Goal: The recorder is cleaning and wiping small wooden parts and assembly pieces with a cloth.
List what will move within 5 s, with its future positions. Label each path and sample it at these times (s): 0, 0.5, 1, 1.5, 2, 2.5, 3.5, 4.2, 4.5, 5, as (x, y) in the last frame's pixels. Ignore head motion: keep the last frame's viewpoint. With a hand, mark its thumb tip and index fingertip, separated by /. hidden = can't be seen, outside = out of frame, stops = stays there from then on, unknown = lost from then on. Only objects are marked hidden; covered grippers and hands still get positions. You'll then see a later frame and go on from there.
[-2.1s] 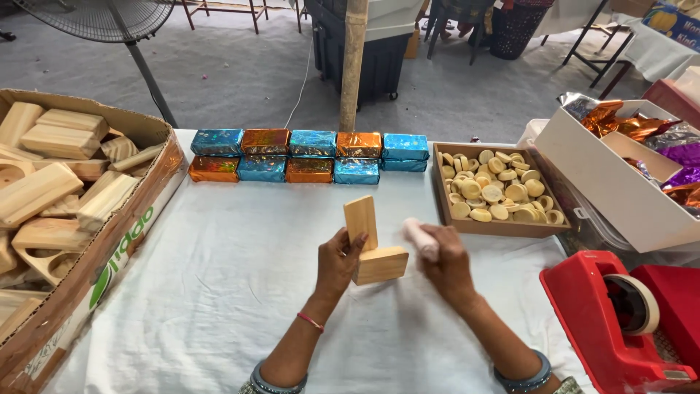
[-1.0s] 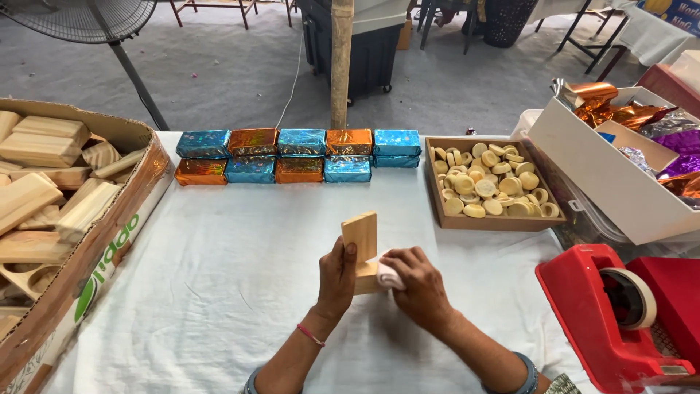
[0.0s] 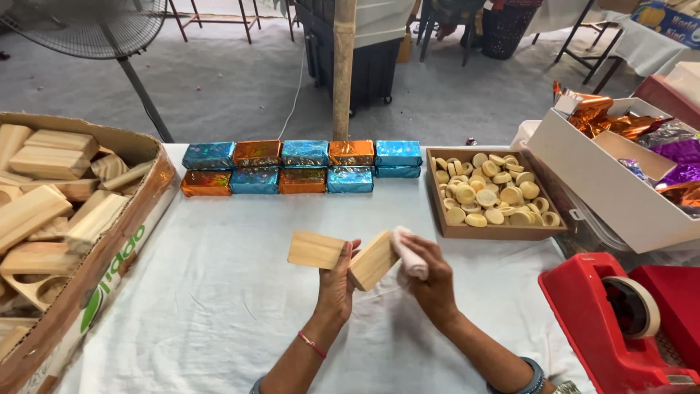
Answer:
wooden swivel-lid box: (357, 258) (359, 260) (365, 255) (384, 275) (373, 285) (361, 243) (374, 252) (352, 242) (364, 248) (359, 265)
pale pink cloth: (410, 256) (399, 263) (386, 297) (454, 236) (398, 269) (385, 283) (408, 264) (416, 262) (397, 267) (407, 255)
left hand: (345, 245)/(349, 242) (349, 248)/(358, 244) (364, 251)/(361, 239) (373, 278)/(382, 240) (368, 283)/(364, 244) (366, 255)/(378, 258) (369, 253)/(387, 272) (342, 241)/(368, 250) (364, 257)/(371, 247) (347, 264)/(347, 242)
right hand: (402, 261)/(401, 240) (395, 267)/(391, 241) (382, 281)/(375, 285) (456, 235)/(454, 227) (400, 279)/(396, 257) (374, 292)/(377, 285) (406, 268)/(408, 250) (412, 257)/(406, 256) (373, 284)/(396, 248) (393, 277)/(405, 234)

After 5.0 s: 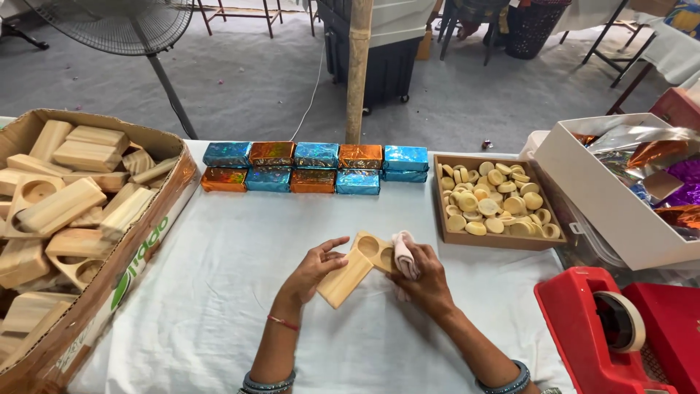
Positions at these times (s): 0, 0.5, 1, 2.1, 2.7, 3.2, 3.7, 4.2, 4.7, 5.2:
wooden swivel-lid box: (359, 263) (326, 249) (321, 255) stops
pale pink cloth: (404, 256) (411, 257) (402, 263) (422, 257) (394, 243) (402, 256) (409, 258) (408, 258) (402, 260) (421, 277)
small round wooden cap: hidden hidden hidden (384, 256) (391, 258) (397, 259) (402, 256) (400, 259) (388, 255) (398, 251)
left hand: (347, 261)/(349, 240) (304, 249)/(307, 241) (415, 226)/(412, 209) (380, 249)/(385, 247) (392, 255)/(398, 262) (395, 257)/(398, 254) (397, 260)/(402, 251) (397, 259)/(403, 251) (382, 250)/(392, 242) (396, 260)/(401, 239)
right hand: (389, 276)/(404, 236) (405, 258)/(411, 239) (388, 282)/(400, 243) (423, 249)/(421, 237) (394, 270)/(392, 241) (397, 265)/(403, 247) (404, 262)/(406, 241) (404, 262)/(406, 243) (397, 272)/(395, 251) (423, 257)/(404, 254)

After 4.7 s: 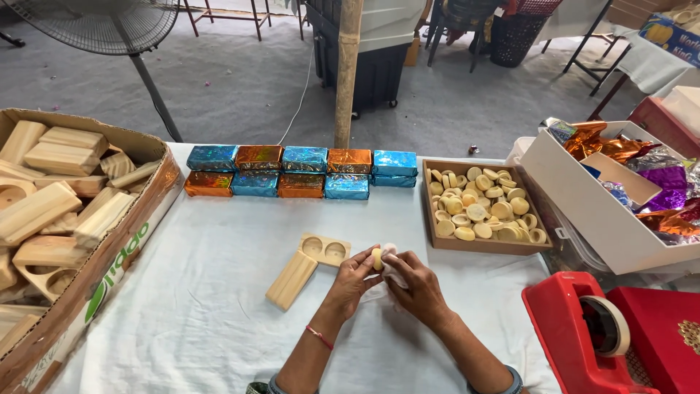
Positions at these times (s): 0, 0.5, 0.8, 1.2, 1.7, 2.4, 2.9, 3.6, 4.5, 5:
pale pink cloth: (392, 265) (411, 281) (408, 262) (399, 273) (399, 277) (398, 266) (399, 276) (396, 286) (390, 293) (390, 295)
small round wooden cap: (377, 259) (388, 256) (377, 255) (386, 263) (388, 261) (383, 265) (388, 262) (383, 256) (313, 237) (315, 244)
left hand: (372, 255)/(382, 247) (386, 265)/(391, 244) (366, 250)/(382, 249) (390, 266)/(395, 263) (393, 270)/(393, 262) (389, 265)/(389, 266) (390, 266)/(386, 264) (378, 256)/(377, 258) (312, 237)/(309, 233) (313, 243)/(310, 239)
right hand: (386, 277)/(384, 256) (412, 262)/(393, 258) (403, 269)/(406, 246) (393, 270)/(393, 248) (396, 266)/(394, 251) (393, 270)/(394, 249) (393, 269)/(399, 251) (391, 270)/(391, 262) (384, 282)/(380, 267) (382, 285)/(379, 267)

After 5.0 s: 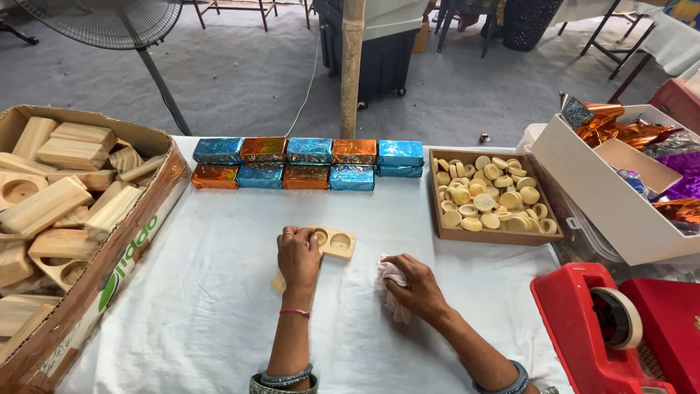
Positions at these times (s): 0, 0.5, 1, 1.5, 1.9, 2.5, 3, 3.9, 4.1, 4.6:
pale pink cloth: (393, 289) (405, 291) (406, 262) (409, 272) (394, 260) (406, 281) (404, 260) (408, 263) (402, 259) (407, 267)
small round wooden cap: hidden hidden hidden (400, 245) (376, 251) (389, 245) (397, 257) stops
left hand: (316, 237)/(313, 233) (416, 233)/(411, 222) (499, 216)/(490, 201) (392, 245)/(402, 239) (370, 245)/(386, 248) (386, 252)/(393, 237) (397, 262)/(400, 255) (395, 260)/(403, 256) (396, 263)/(399, 262) (391, 258)/(394, 255)
right hand: (385, 279)/(382, 261) (400, 271)/(402, 255) (396, 266)/(403, 259) (404, 258)/(405, 244) (394, 273)/(387, 247) (407, 267)/(391, 254) (397, 265)/(396, 239) (398, 262)/(400, 240) (396, 267)/(394, 243) (397, 264)/(400, 241)

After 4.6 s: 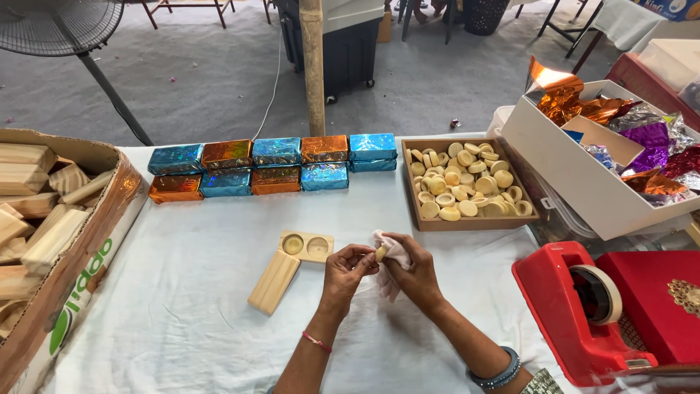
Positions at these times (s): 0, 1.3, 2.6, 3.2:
pale pink cloth: (390, 262) (376, 260) (379, 276) (380, 270)
small round wooden cap: (380, 254) (361, 245) (324, 235) (313, 247)
left hand: (374, 254)/(377, 251) (353, 244)/(358, 250) (325, 233)/(321, 227) (311, 236)/(308, 230)
right hand: (380, 259)/(381, 236) (377, 268)/(371, 246) (370, 260)/(371, 259) (370, 255)/(373, 251)

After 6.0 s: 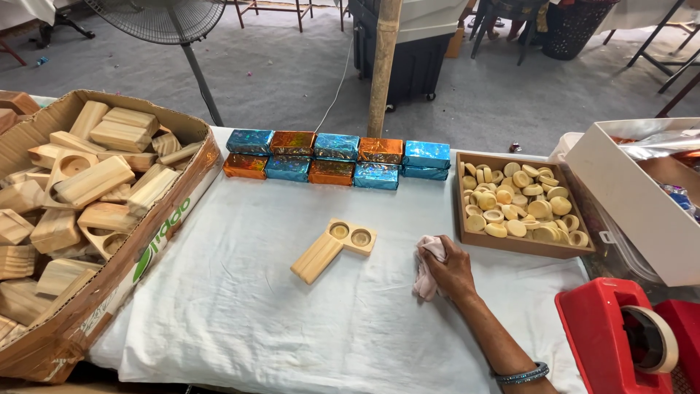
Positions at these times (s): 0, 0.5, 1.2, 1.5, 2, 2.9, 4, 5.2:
wooden swivel-lid box: (334, 244) (334, 244) (334, 244) (329, 247) (334, 256) (342, 250) (353, 268) (346, 267)
pale pink cloth: (428, 266) (426, 265) (426, 266) (445, 269) (445, 269) (445, 269) (433, 255) (378, 243)
right hand: (420, 249)/(428, 247) (419, 249)/(426, 247) (419, 250)/(440, 229) (380, 264)/(392, 230) (357, 269)/(369, 231) (355, 272)/(368, 247) (446, 271)/(443, 255) (386, 253)/(382, 239)

